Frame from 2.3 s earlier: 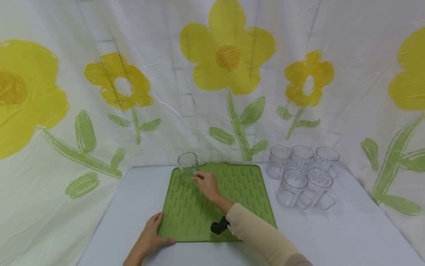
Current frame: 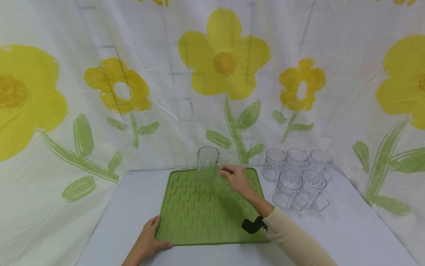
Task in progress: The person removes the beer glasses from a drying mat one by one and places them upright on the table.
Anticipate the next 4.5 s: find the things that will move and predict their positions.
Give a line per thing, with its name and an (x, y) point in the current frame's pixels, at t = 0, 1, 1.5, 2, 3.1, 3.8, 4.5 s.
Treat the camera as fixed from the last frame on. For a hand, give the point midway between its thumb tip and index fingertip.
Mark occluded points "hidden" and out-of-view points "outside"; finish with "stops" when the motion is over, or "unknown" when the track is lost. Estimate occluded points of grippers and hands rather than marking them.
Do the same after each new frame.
clear beer glass with handle: (208, 166) (229, 178) (229, 179) (226, 179) (225, 182) (224, 185) (219, 192)
left hand: (163, 230) (164, 230) (163, 230) (163, 230) (162, 228) (178, 200) (197, 185)
right hand: (217, 172) (242, 183) (242, 184) (240, 187) (242, 192) (243, 195) (239, 202)

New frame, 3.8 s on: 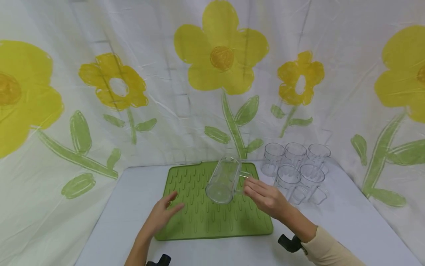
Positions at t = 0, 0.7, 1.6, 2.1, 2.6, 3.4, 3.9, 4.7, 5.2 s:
clear beer glass with handle: (223, 181) (218, 188) (217, 192) (218, 190) (217, 190) (222, 197) (224, 198) (229, 198) (239, 185)
left hand: (177, 196) (196, 181) (211, 186) (212, 186) (212, 188) (216, 196) (218, 199) (221, 200) (212, 203)
right hand: (242, 191) (238, 198) (235, 201) (235, 201) (238, 192) (240, 183) (240, 187) (245, 188) (256, 179)

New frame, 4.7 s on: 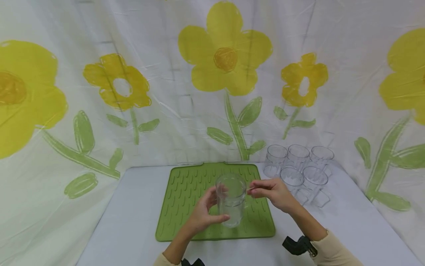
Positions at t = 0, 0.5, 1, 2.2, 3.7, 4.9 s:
clear beer glass with handle: (231, 199) (241, 186) (253, 174) (296, 144) (350, 154) (336, 185)
left hand: (223, 201) (215, 205) (203, 209) (168, 219) (165, 226) (165, 226)
right hand: (248, 190) (259, 180) (272, 172) (316, 151) (375, 164) (353, 197)

